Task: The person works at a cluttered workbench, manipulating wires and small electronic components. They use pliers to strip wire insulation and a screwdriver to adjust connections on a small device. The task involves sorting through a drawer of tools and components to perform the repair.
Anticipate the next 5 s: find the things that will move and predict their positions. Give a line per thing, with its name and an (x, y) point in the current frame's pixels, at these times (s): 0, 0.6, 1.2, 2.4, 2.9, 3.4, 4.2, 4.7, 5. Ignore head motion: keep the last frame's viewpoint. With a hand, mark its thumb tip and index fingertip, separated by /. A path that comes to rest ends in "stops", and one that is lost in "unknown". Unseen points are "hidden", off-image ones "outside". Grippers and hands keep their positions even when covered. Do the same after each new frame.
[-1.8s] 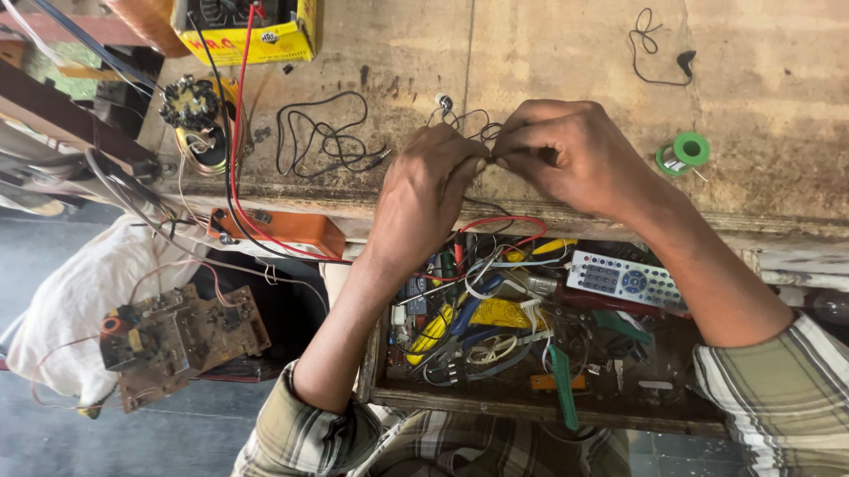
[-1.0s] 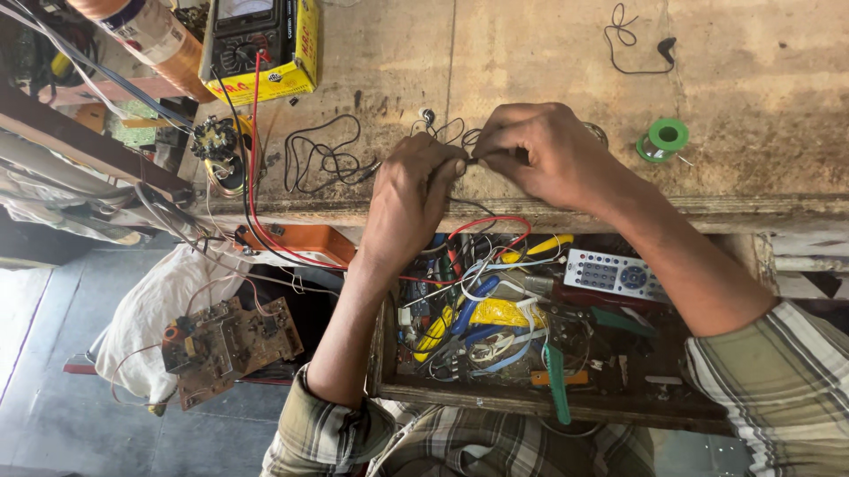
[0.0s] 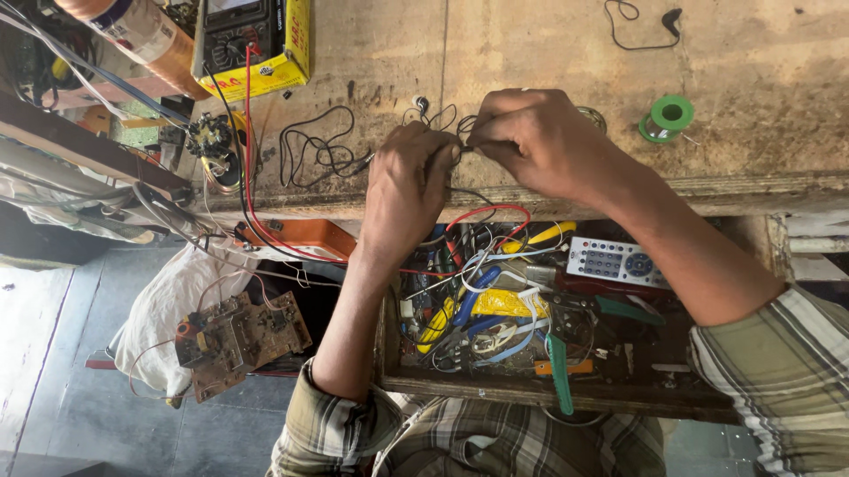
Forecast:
black wired earphones with silver earbud: (463, 126) (464, 124) (458, 128) (446, 132) (446, 132) (441, 136) stops
left hand: (451, 146)/(451, 144) (452, 148)/(452, 143) (447, 155)/(451, 148) (440, 161)/(441, 153) (431, 162)/(433, 155) (431, 162)/(433, 158) (432, 157)/(434, 161) stops
right hand: (480, 151)/(474, 144) (479, 148)/(477, 143) (477, 155)/(471, 145) (468, 157)/(461, 147) (484, 147)/(476, 144) (471, 165)/(467, 156) (461, 154)/(461, 143) (456, 156)/(454, 148) (460, 158)/(459, 150)

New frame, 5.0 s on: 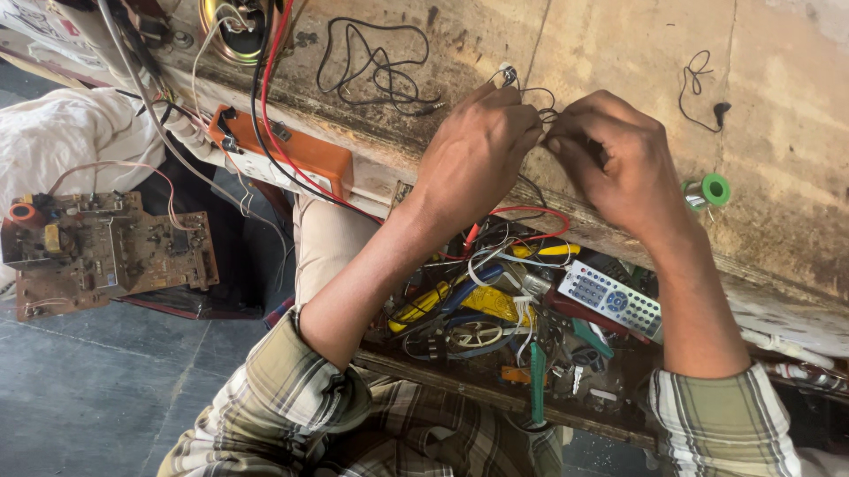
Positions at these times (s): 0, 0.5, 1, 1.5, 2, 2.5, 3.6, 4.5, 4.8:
black wired earphones with silver earbud: (545, 114) (546, 114) (554, 112) (561, 111) (565, 109) (568, 109) (556, 112) stops
left hand: (534, 132)/(528, 132) (535, 132)/(530, 133) (541, 129)/(537, 129) (551, 130)/(546, 129) (553, 130)/(552, 127) (555, 130)/(554, 126) (545, 133)/(542, 130) stops
right hand: (550, 143)/(553, 135) (553, 145)/(551, 133) (558, 145)/(555, 133) (562, 145)/(561, 131) (574, 143)/(568, 131) (573, 140)/(570, 128) (559, 143)/(560, 130) stops

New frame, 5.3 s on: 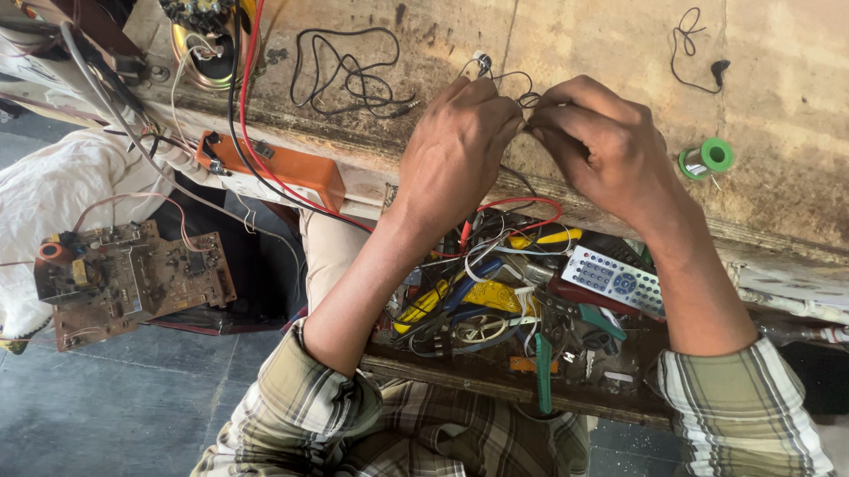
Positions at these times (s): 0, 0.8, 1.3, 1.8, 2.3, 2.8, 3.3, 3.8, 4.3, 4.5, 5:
left hand: (515, 123)/(512, 116) (513, 123)/(511, 121) (516, 125)/(512, 122) (517, 126)/(514, 121) (515, 129)/(512, 124) (514, 128)/(517, 124) (521, 123)/(525, 115) (528, 119)/(527, 112) (529, 114)/(528, 109) stops

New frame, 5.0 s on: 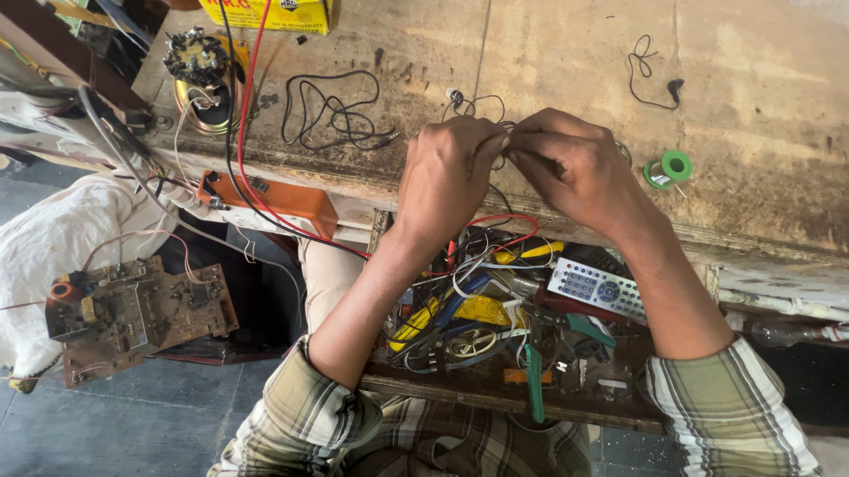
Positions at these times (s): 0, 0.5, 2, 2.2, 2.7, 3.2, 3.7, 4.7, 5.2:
black wired earphones with silver earbud: (504, 127) (505, 128) (519, 127) (511, 137) (488, 159) stops
green-handled wire stripper pliers: (543, 342) (543, 342) (543, 342) (543, 342) (543, 342) (543, 342) (509, 334) (489, 325) (493, 325)
left hand: (500, 138)/(502, 135) (498, 136)/(499, 134) (508, 150)/(513, 134) (514, 152)/(514, 140) (471, 243)/(480, 246) (464, 313)/(466, 306) (459, 290)/(463, 283) stops
right hand: (514, 161)/(509, 150) (513, 160)/(510, 150) (538, 151)/(535, 137) (530, 153)/(528, 140) (549, 280)/(551, 265) (549, 374)/(552, 316) (506, 356)/(494, 298) (487, 353)/(483, 291) (490, 353)/(478, 297)

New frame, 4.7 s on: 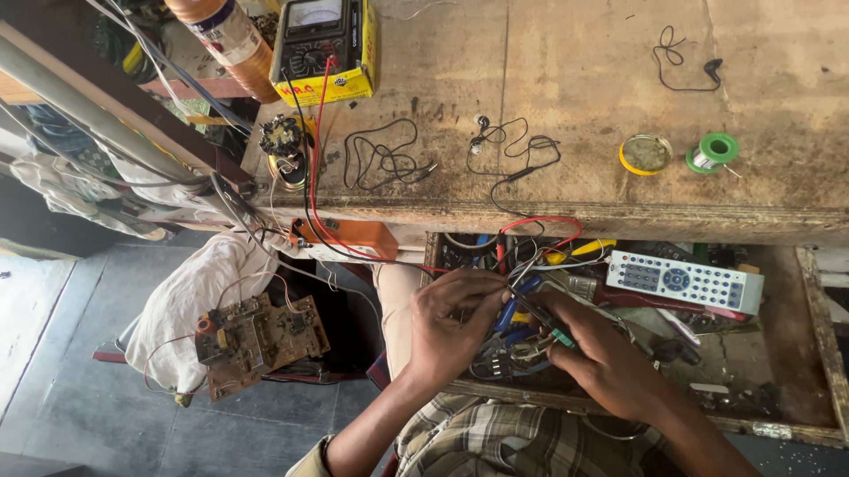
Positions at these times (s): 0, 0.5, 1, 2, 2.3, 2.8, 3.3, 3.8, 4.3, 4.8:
green-handled wire stripper pliers: (549, 325) (553, 324) (554, 323) (556, 334) (558, 335) (555, 335) (556, 331) (554, 349) stops
left hand: (503, 294)/(505, 283) (506, 295)/(507, 285) (506, 299)/(509, 282) (508, 303)/(518, 298) (509, 305)/(520, 300) (509, 305)/(519, 299) (500, 290)/(508, 284) (498, 288)/(501, 281) (508, 296)/(513, 287) (516, 305)/(522, 298)
right hand: (551, 353)/(541, 292) (553, 353)/(536, 299) (555, 351)/(536, 298) (560, 365)/(532, 314) (562, 370)/(529, 322) (558, 364)/(544, 343) (558, 361)/(537, 305) (537, 377)/(534, 307) (525, 302)/(521, 281) (542, 303)/(529, 292)

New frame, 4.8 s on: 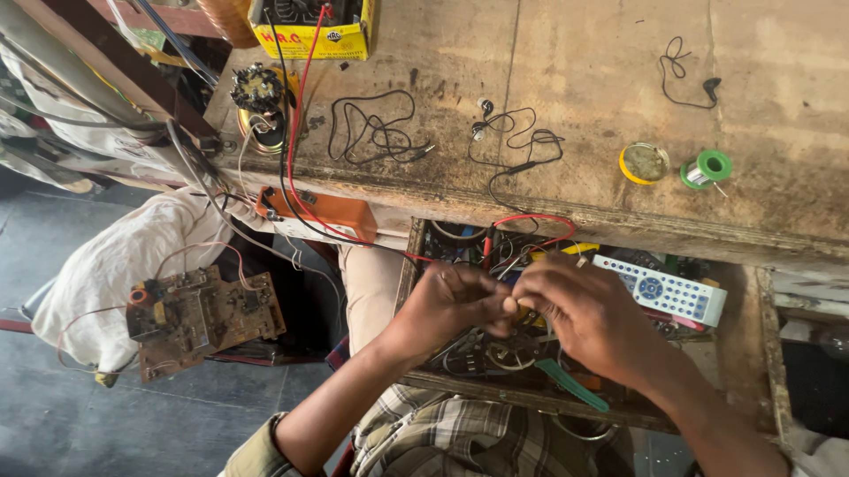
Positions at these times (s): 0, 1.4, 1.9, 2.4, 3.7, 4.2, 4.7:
black wired earphones with silver earbud: (519, 159) (491, 161) (490, 164) (499, 170) stops
left hand: (508, 300)/(513, 293) (486, 193)/(495, 182) (483, 195)/(481, 187) (498, 205)/(491, 193) (508, 199)/(500, 190) stops
right hand: (533, 301)/(523, 288) (518, 186)/(509, 175) (515, 197)/(507, 184) (527, 206)/(515, 194) (536, 211)/(522, 198) (535, 210)/(524, 196) (531, 205)/(526, 195)

